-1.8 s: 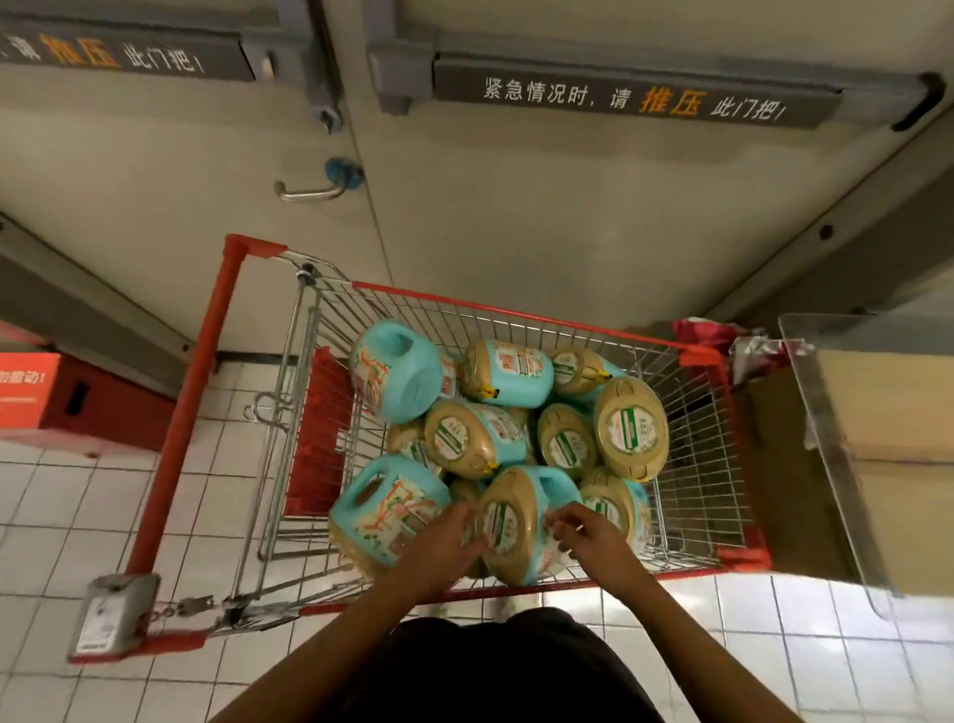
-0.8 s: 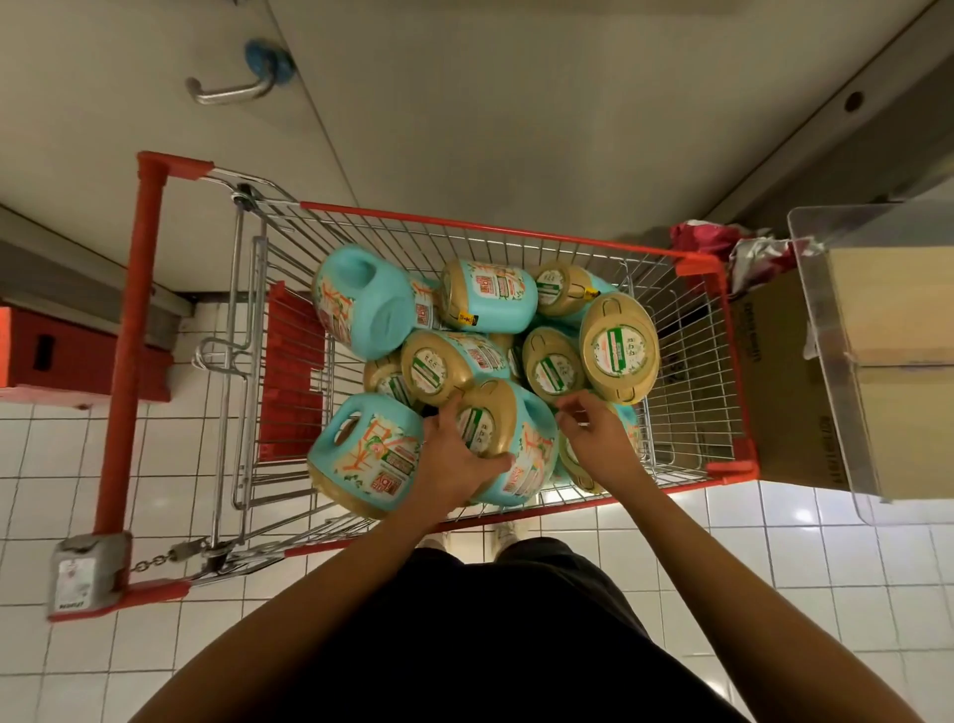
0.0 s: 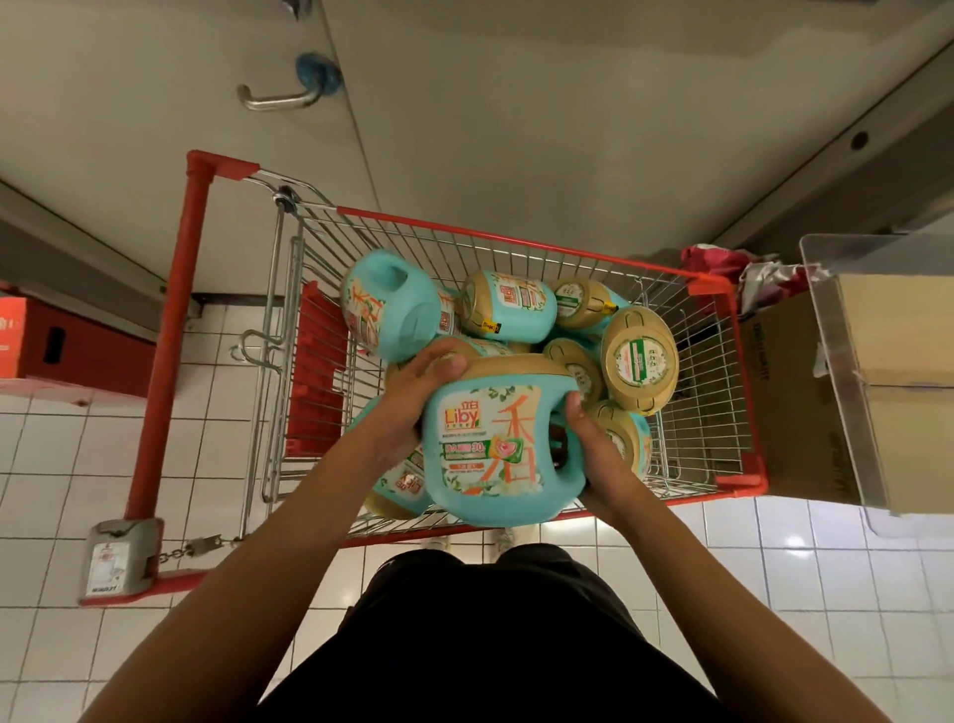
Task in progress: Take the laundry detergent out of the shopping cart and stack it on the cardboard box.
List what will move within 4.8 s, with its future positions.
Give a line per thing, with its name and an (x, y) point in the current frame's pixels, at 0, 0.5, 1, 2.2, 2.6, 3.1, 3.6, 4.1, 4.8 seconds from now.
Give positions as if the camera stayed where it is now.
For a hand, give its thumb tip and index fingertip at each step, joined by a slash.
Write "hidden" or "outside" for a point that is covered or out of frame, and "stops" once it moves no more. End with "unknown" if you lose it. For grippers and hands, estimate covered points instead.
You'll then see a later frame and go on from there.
teal detergent tub with gold lid: (502, 443) (500, 454) (587, 501) outside outside outside outside outside outside
left hand: (476, 368)/(461, 352) (440, 386)/(482, 406) (551, 417)/(582, 452) outside outside outside outside outside outside
right hand: (562, 394)/(522, 404) (578, 427)/(535, 427) (675, 508)/(624, 484) outside outside outside outside outside outside

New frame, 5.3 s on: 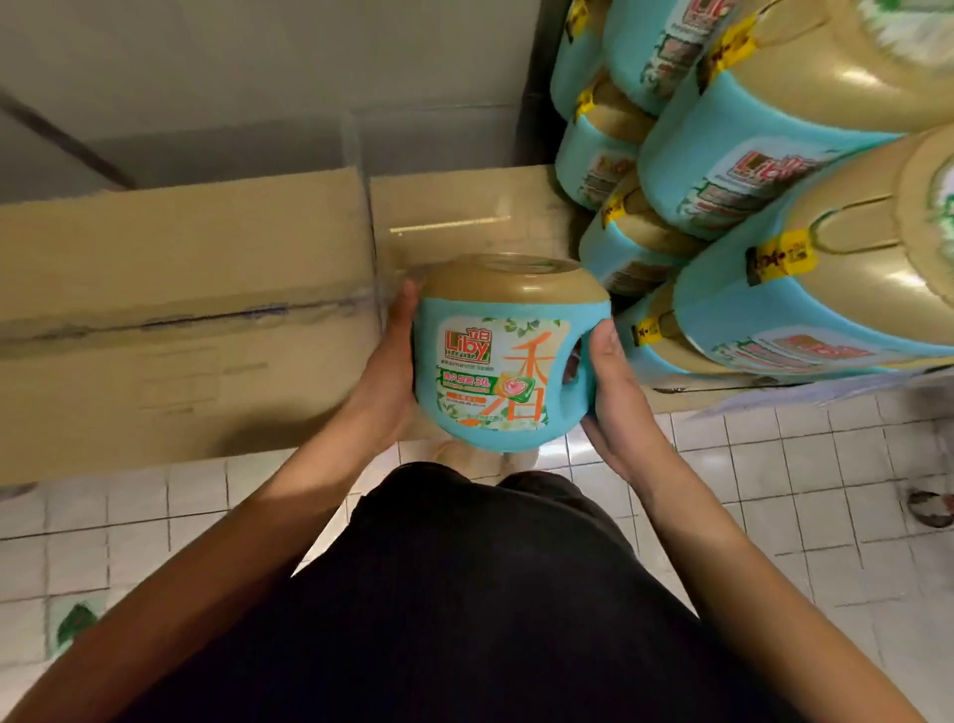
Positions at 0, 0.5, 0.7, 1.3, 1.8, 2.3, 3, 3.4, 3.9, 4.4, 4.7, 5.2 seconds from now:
teal detergent tub with gold lid: (510, 352) (505, 340) (511, 350) (502, 257) (487, 131) (497, 77) (493, 76) (493, 76) (493, 76) (493, 76) hidden hidden
left hand: (403, 285)/(470, 297) (416, 299)/(464, 294) (425, 320)/(454, 313) (491, 316)/(429, 245) (467, 185)/(409, 124) (452, 133)/(404, 73) (414, 217)/(417, 208) (382, 331)/(395, 326) (369, 502)/(385, 498) outside outside outside
right hand: (590, 324)/(559, 319) (528, 389)/(567, 293) (523, 413)/(578, 317) (487, 331)/(552, 269) (468, 201)/(540, 171) (468, 147)/(510, 143) (480, 206)/(514, 193) (490, 332)/(497, 310) (535, 480)/(518, 469) (539, 654)/(523, 653) outside outside

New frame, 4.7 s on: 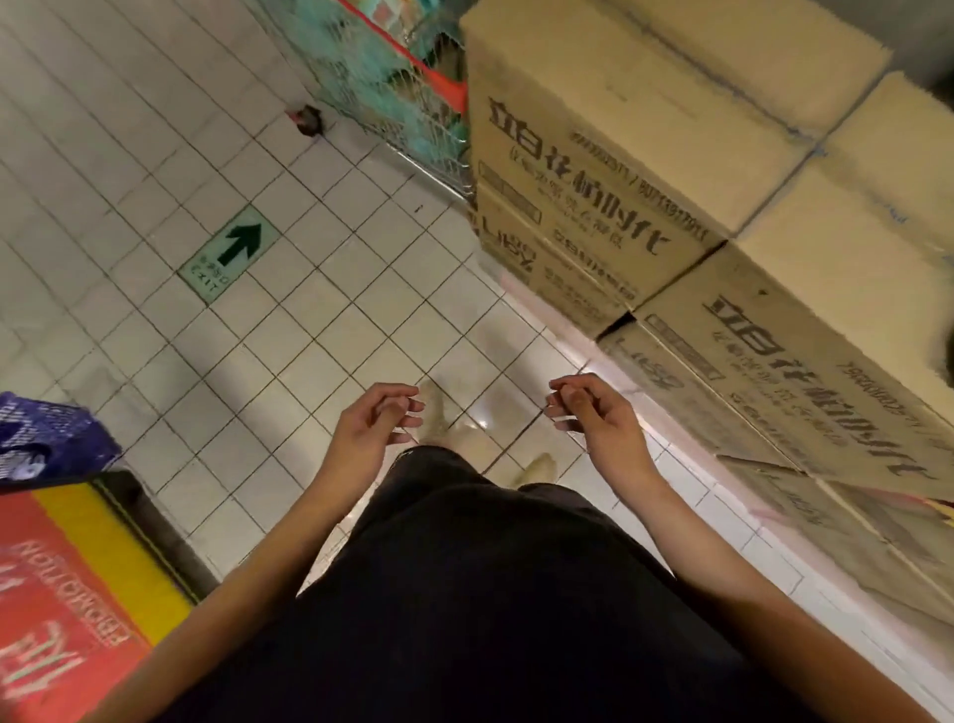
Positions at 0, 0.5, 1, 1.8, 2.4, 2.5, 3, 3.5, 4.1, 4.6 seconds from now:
left hand: (397, 402)/(416, 397) (213, 322)/(226, 313) (129, 130)/(144, 125) outside outside outside outside outside outside outside
right hand: (572, 394)/(552, 393) (350, 253)/(334, 260) (302, 134)/(290, 143) outside outside outside outside outside outside outside

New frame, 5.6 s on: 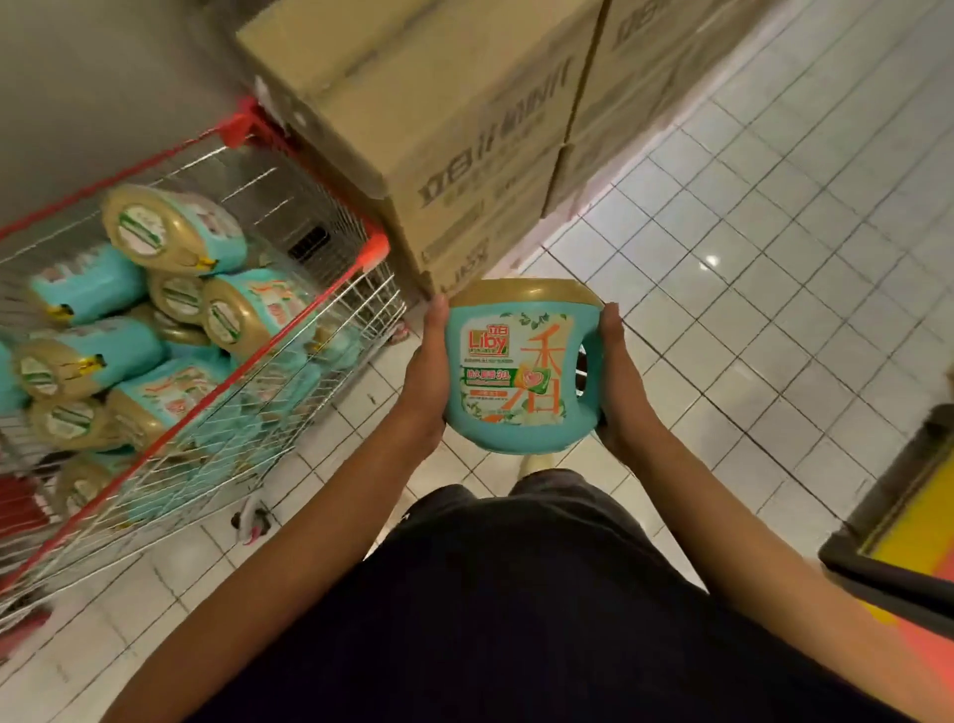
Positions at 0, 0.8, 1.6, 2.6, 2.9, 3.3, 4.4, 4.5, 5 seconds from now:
teal detergent tub with gold lid: (523, 367) (778, 227) outside outside outside outside outside outside outside
left hand: (441, 294)/(496, 319) (768, 120)/(779, 180) outside outside outside outside outside outside outside
right hand: (609, 306)/(550, 324) (918, 184)/(844, 188) outside outside outside outside outside outside outside

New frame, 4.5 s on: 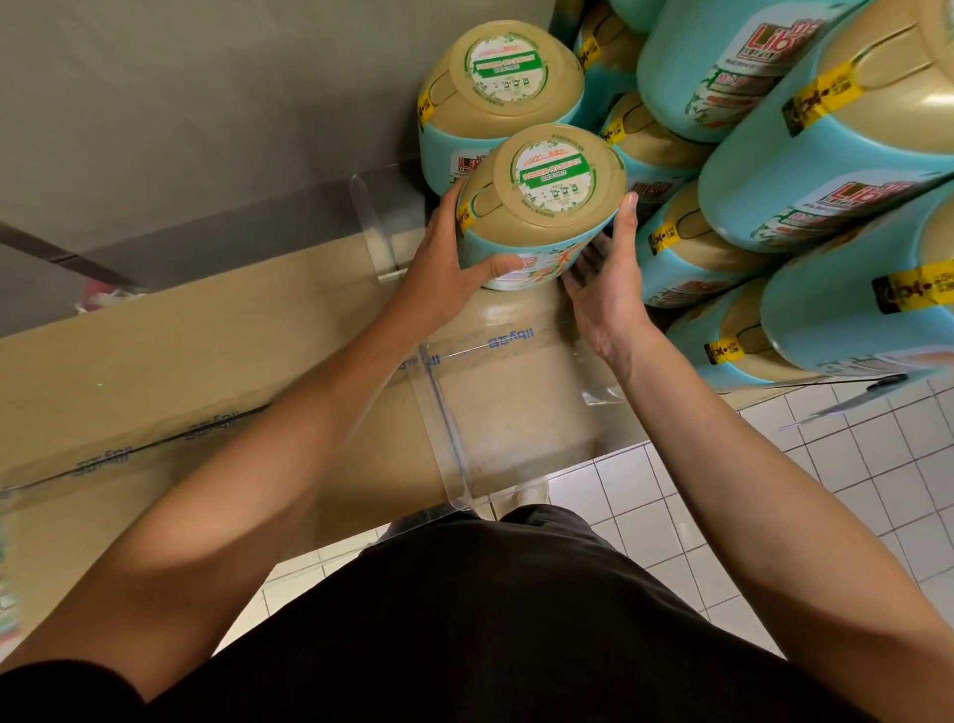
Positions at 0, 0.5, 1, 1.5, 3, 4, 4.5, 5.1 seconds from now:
left hand: (524, 262)/(473, 183) (488, 311)/(452, 261) (467, 411)/(455, 374) (472, 630)/(453, 578) outside outside outside outside
right hand: (623, 197)/(572, 211) (597, 265)/(568, 277) (601, 392)/(572, 380) (647, 564)/(610, 542) outside outside outside outside

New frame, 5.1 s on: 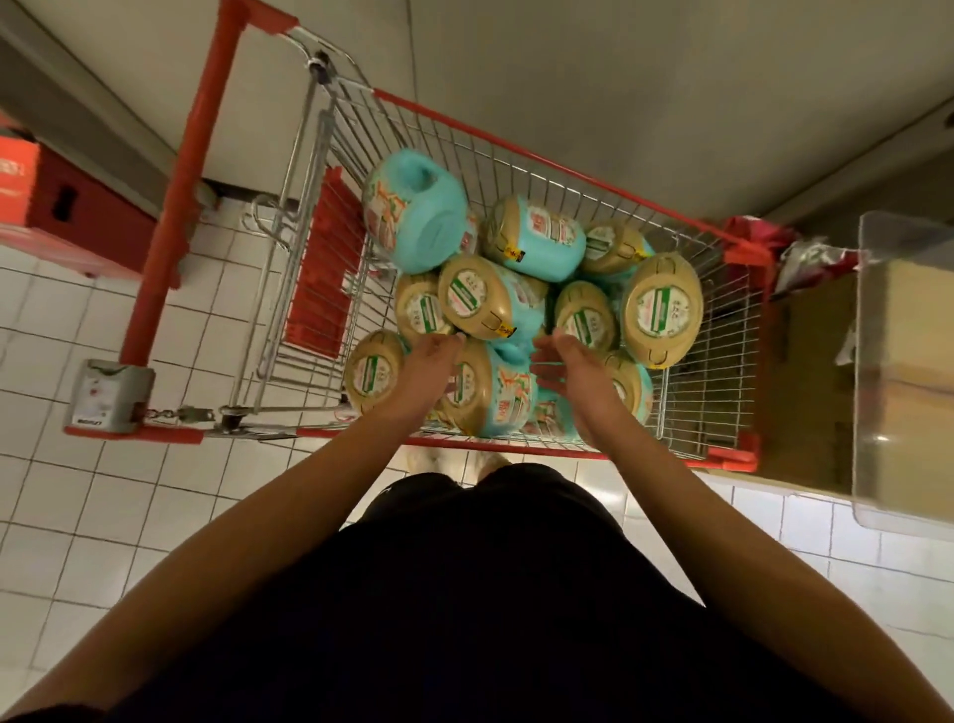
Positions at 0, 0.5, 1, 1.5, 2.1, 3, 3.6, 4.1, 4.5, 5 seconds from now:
teal detergent tub with gold lid: (490, 300) (490, 300) (488, 303) (495, 302) (440, 326) (513, 419) (646, 591) outside outside outside
left hand: (464, 335)/(458, 345) (513, 330)/(500, 339) (529, 304)/(468, 332) (529, 300)/(485, 328) (425, 313)/(388, 313) (483, 356)/(480, 335) (711, 577)/(692, 545) outside outside outside
right hand: (557, 335)/(534, 350) (473, 246)/(473, 253) (451, 252)/(447, 258) (480, 247)/(473, 245) (475, 251)/(470, 267) (612, 409)/(553, 399) (785, 675)/(720, 615) outside outside outside

